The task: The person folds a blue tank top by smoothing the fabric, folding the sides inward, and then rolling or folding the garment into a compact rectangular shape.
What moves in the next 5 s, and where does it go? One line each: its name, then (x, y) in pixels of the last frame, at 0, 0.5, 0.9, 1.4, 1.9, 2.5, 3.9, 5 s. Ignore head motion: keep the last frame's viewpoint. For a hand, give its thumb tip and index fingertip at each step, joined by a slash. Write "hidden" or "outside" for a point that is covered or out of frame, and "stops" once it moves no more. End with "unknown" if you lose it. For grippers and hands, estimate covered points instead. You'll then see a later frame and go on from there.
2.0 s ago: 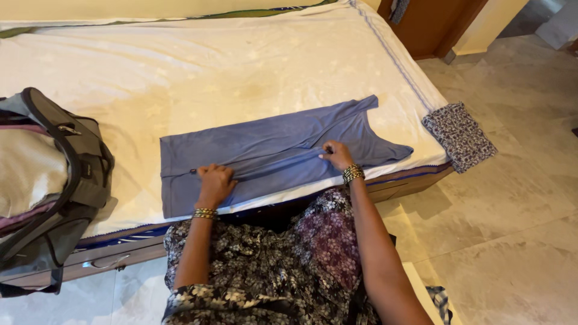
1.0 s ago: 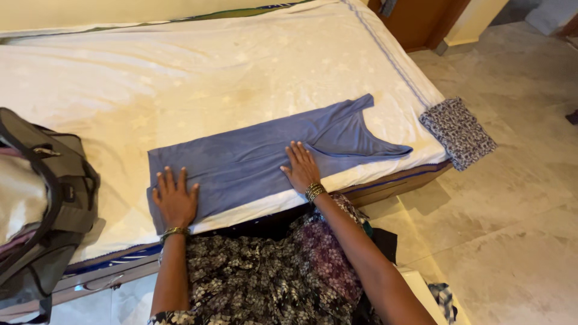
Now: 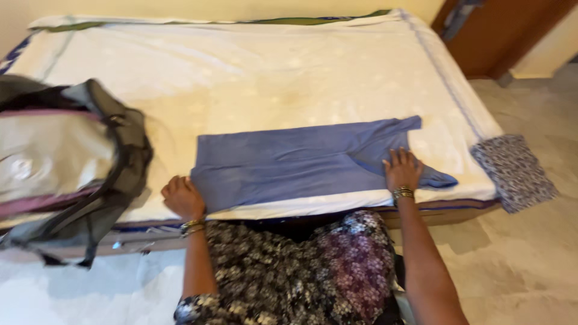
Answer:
blue tank top: (312, 165) (316, 162) (319, 164) (322, 166) (326, 166) (323, 166) (317, 161) (317, 162)
left hand: (188, 180)/(184, 180) (207, 201)/(192, 199) (199, 202)/(189, 201) (200, 204)/(189, 202) (203, 202)/(189, 206) (203, 202)/(187, 201) (242, 190)/(230, 173) (338, 215)/(336, 186)
right hand: (384, 160)/(393, 147) (311, 180)/(315, 175) (267, 207)/(272, 193) (240, 191)/(259, 170) (205, 180)/(212, 157) (192, 160)/(205, 137) (354, 152)/(355, 148) (346, 151)/(349, 143)

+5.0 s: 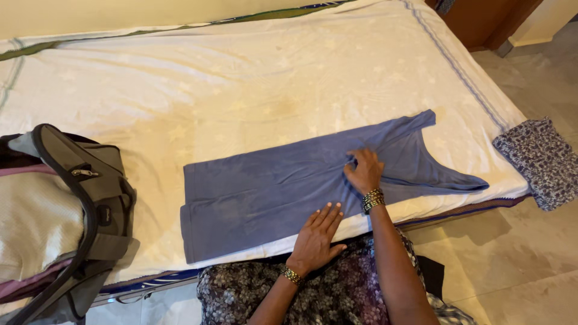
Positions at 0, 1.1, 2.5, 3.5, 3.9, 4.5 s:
blue tank top: (314, 181) (320, 181) (319, 182) (323, 185) (325, 184) (331, 182)
left hand: (347, 246)/(339, 212) (349, 250)/(339, 213) (266, 211)/(265, 194) (204, 204)/(179, 197) (197, 201)/(175, 203) (211, 197)/(213, 180)
right hand: (345, 166)/(347, 156) (308, 176)/(315, 172) (297, 195)/(304, 193) (285, 211)/(281, 200) (283, 214)/(279, 204) (241, 258)/(242, 222)

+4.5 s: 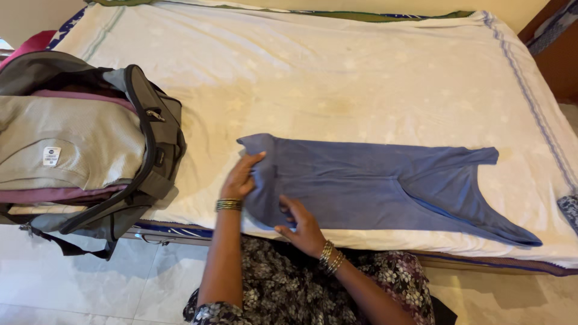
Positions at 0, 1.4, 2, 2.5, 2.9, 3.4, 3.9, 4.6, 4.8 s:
blue tank top: (375, 186) (393, 183) (392, 181) (392, 179) (391, 180) (406, 181) (405, 181) (398, 179) (398, 182)
left hand: (258, 169)/(264, 154) (329, 166)/(324, 150) (344, 177)/(337, 157) (308, 157)/(304, 147) (310, 160)/(306, 150) (331, 177)/(324, 159) (326, 188)/(321, 162) (318, 199)/(313, 182) (314, 201)/(311, 186)
right hand: (274, 229)/(282, 197) (347, 209)/(353, 199) (344, 197)/(347, 196) (339, 174)/(351, 158) (344, 174)/(345, 157) (381, 179)/(388, 162) (382, 202)/(389, 168) (388, 202)/(392, 185) (386, 200)/(391, 185)

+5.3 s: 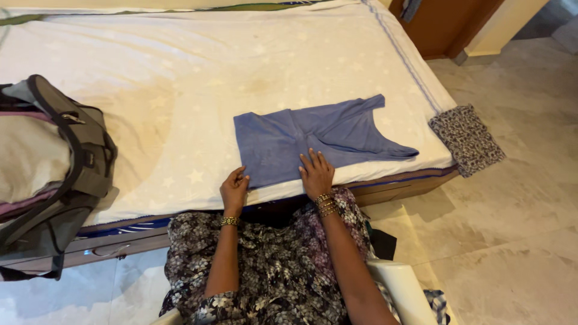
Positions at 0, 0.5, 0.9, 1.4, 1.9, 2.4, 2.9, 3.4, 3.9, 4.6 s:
blue tank top: (312, 143) (313, 142) (314, 142) (318, 141) (318, 141) (322, 138) stops
left hand: (248, 177)/(244, 168) (247, 177)/(243, 167) (242, 172)/(244, 169) (241, 171)/(245, 169) (241, 172)/(245, 170) (240, 172)/(244, 170) (253, 176)/(243, 165) (257, 182)/(252, 161) (262, 186)/(268, 168) (281, 174)/(269, 153)
right hand: (300, 169)/(302, 155) (301, 169)/(302, 155) (299, 157)/(307, 146) (301, 152)/(306, 148) (296, 153)/(294, 131) (307, 149)/(311, 128) (313, 151)/(315, 130) (325, 152)/(326, 137) (305, 118)/(315, 116) (285, 122)/(301, 106)

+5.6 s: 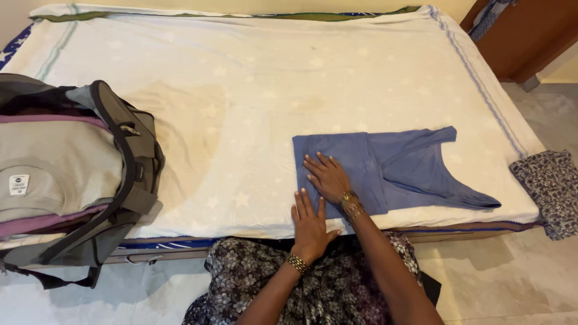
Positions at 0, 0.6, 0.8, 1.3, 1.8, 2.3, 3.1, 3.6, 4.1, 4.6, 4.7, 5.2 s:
blue tank top: (379, 172) (379, 172) (379, 172) (379, 172) (379, 172) (370, 177) (338, 186) (329, 176) (333, 181) (336, 179) (336, 179) (339, 183)
left hand: (339, 230)/(320, 196) (323, 237)/(307, 205) (320, 234)/(304, 206) (315, 234)/(302, 206) (317, 237)/(301, 207) (317, 237)/(302, 206) (312, 237)/(303, 216) (316, 241)/(303, 213) (313, 243)/(303, 219) (277, 195)/(278, 195) (284, 179)/(277, 169) (297, 153)/(294, 148)
right hand: (308, 176)/(305, 161) (294, 177)/(297, 157) (298, 193)/(301, 171) (355, 190)/(362, 170) (453, 180)/(474, 190) (460, 189)/(467, 194) (294, 215)/(293, 204) (348, 152)/(354, 153) (291, 190)/(295, 175) (317, 226)/(324, 206) (299, 231)/(309, 206) (306, 223)/(306, 212)

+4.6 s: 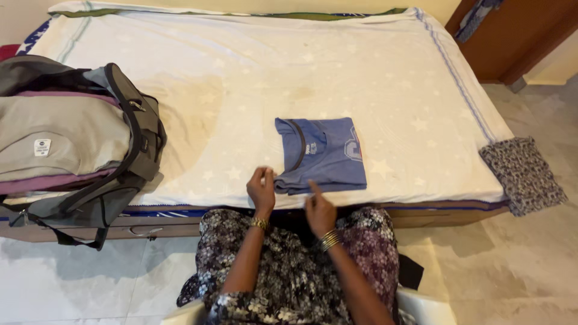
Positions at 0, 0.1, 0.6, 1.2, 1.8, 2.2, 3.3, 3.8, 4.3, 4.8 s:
blue tank top: (322, 155) (322, 155) (326, 159) (292, 185) (288, 162) (292, 166) stops
left hand: (270, 171)/(271, 171) (276, 157)/(270, 149) (289, 138)/(287, 133) (248, 129)/(250, 128) (272, 203)/(266, 186) (271, 201)/(254, 187) (252, 189)/(255, 196) (256, 196)/(261, 196) (257, 176)/(248, 173) (254, 165)/(251, 164)
right hand: (307, 199)/(312, 181) (290, 203)/(300, 181) (297, 197)/(297, 187) (353, 145)/(342, 141) (335, 194)/(331, 179) (334, 206)/(332, 187) (324, 199)/(330, 194) stops

